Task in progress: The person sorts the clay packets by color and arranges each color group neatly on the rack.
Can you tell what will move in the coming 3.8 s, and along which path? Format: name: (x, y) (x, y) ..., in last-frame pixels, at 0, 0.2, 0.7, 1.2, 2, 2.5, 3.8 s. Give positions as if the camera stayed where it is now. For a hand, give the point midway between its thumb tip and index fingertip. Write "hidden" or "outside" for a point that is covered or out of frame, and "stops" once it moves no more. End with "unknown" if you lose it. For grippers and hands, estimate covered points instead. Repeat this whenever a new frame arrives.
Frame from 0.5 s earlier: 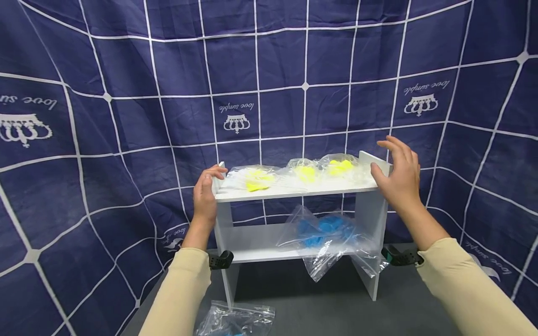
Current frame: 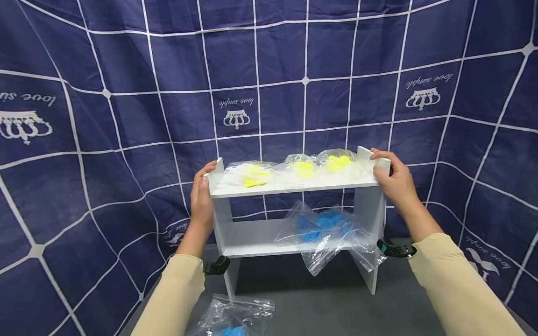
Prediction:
small clear bag of blue clay: (233, 331) (233, 331) (233, 331) (242, 327) (244, 316) (261, 245) (270, 230)
left hand: (207, 175) (206, 195) (228, 302) outside (236, 320) (256, 249) (265, 225)

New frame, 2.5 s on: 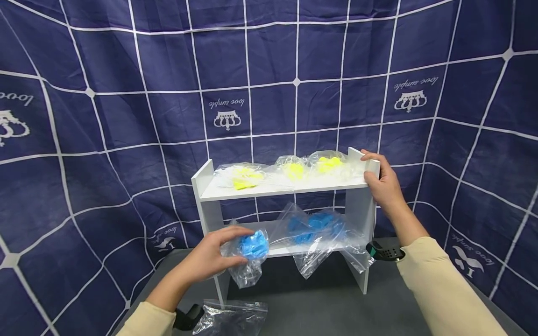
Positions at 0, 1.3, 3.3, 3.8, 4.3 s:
small clear bag of blue clay: (252, 248) (261, 232) stops
large zip bag of blue clay: (234, 319) (234, 319) (234, 319) (253, 311) (276, 277)
left hand: (247, 252) (257, 227) unknown

